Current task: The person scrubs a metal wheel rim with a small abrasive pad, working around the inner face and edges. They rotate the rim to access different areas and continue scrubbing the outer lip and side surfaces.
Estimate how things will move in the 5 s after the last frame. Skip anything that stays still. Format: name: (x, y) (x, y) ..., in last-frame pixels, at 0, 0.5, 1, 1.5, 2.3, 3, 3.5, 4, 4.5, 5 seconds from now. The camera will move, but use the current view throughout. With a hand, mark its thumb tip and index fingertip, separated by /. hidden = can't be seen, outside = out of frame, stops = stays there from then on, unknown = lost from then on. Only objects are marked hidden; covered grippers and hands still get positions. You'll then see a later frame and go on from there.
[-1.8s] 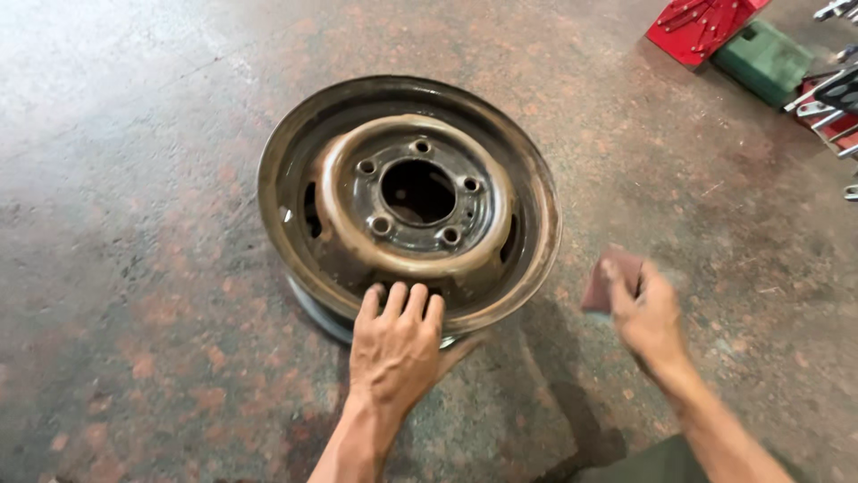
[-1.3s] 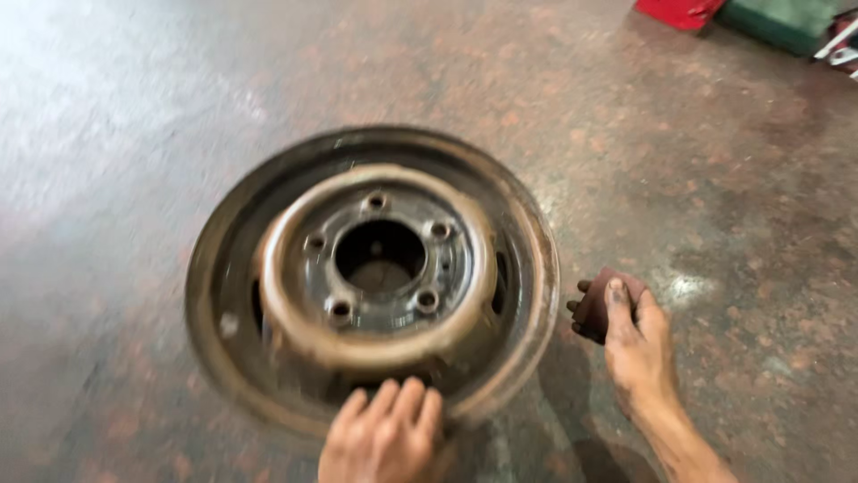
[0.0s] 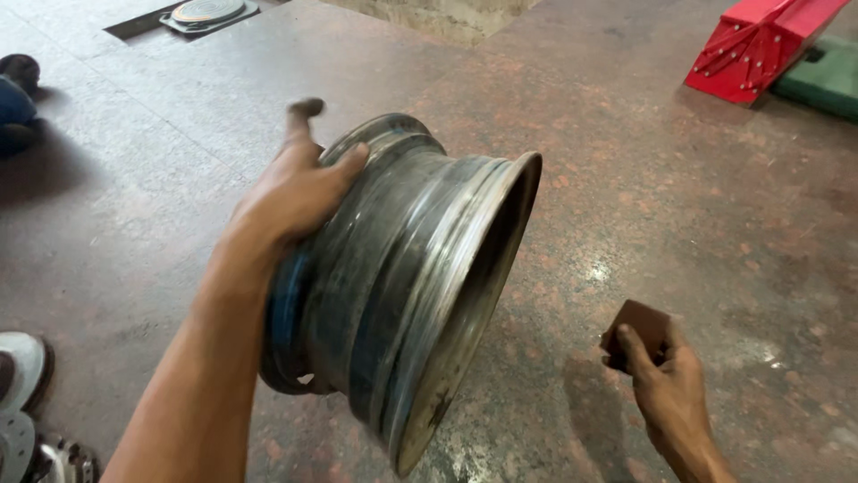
metal wheel rim: (399, 282) (378, 290) (405, 355) (415, 332) (397, 312) (381, 297) (390, 288) (390, 291) (386, 302) (386, 290)
small brown abrasive pad: (637, 333) (467, 422) (520, 312) (468, 186) (360, 271) (341, 256) (348, 273) (331, 256) hidden hidden
left hand: (346, 136)/(315, 129) (269, 331)/(309, 362) (300, 240)/(323, 315) (333, 262)/(338, 286) (302, 210)/(319, 238) (278, 208)/(272, 197) (280, 188)/(263, 179) (284, 190)/(269, 182) (281, 209)/(267, 189) (269, 192)/(285, 177)
right hand: (625, 332)/(632, 318) (479, 439)/(469, 434) (513, 300)/(502, 291) (450, 189)/(482, 183) (354, 282)/(353, 247) (346, 322)/(342, 255) (345, 337)/(341, 272) (323, 316)/(333, 248) (328, 315)/(336, 248) (334, 379)/(336, 299)

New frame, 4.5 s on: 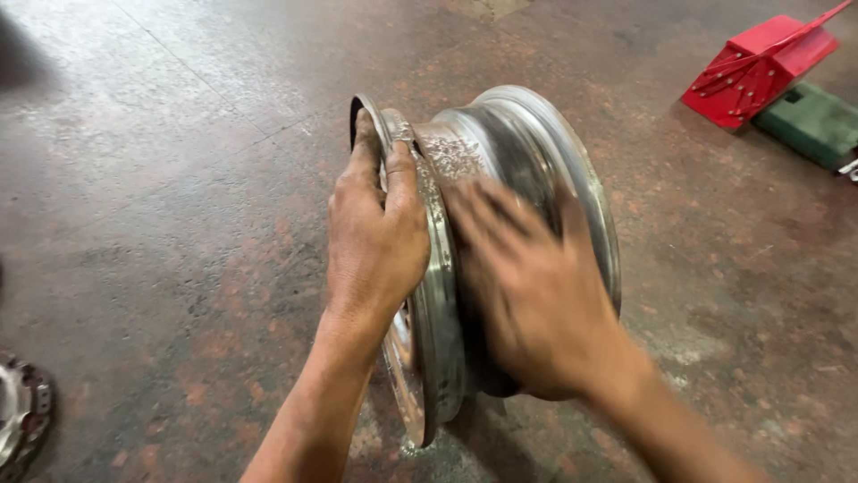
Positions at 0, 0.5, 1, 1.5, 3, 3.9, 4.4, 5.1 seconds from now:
metal wheel rim: (485, 260) (472, 249) (470, 245) (479, 255) (488, 273) (499, 282) (481, 273) (475, 278)
small brown abrasive pad: hidden hidden hidden hidden (425, 153) (399, 270) (379, 272) (387, 238)
left hand: (399, 142)/(361, 119) (375, 122)/(375, 110) (371, 112)/(401, 141) (379, 116)/(370, 100) (388, 156)/(391, 134) (423, 337)/(411, 318) (412, 313)/(396, 287) (407, 319)/(378, 282)
right hand: (465, 264)/(452, 196) (453, 333)/(454, 249) (447, 323)/(456, 245) (426, 197)/(413, 158) (419, 178)/(405, 140) (429, 311)/(410, 268) (434, 301)/(380, 264) (460, 270)/(384, 227)

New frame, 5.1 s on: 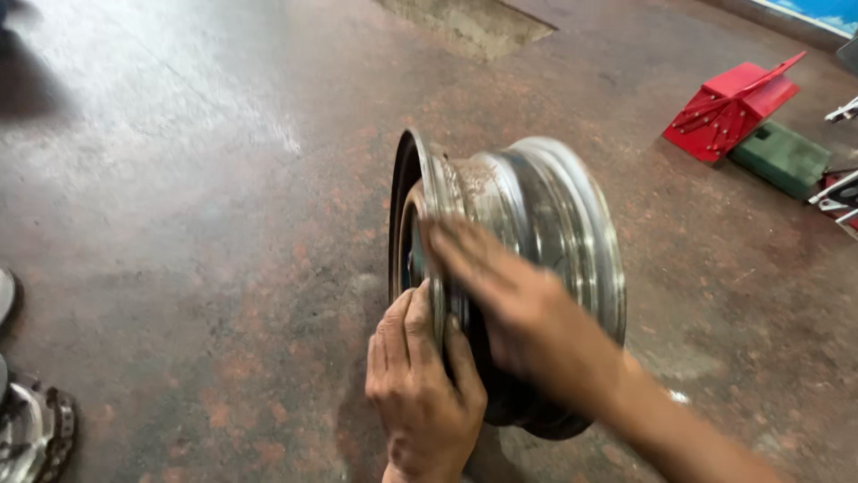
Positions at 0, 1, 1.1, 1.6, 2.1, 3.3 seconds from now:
small brown abrasive pad: (432, 244) (415, 206) (417, 249) (400, 158) (417, 261) (422, 247)
right hand: (493, 275)/(433, 233) (485, 233)/(415, 196) (460, 279)/(420, 249) (480, 262)/(410, 220) (454, 301)/(415, 256) (477, 260)/(421, 218)

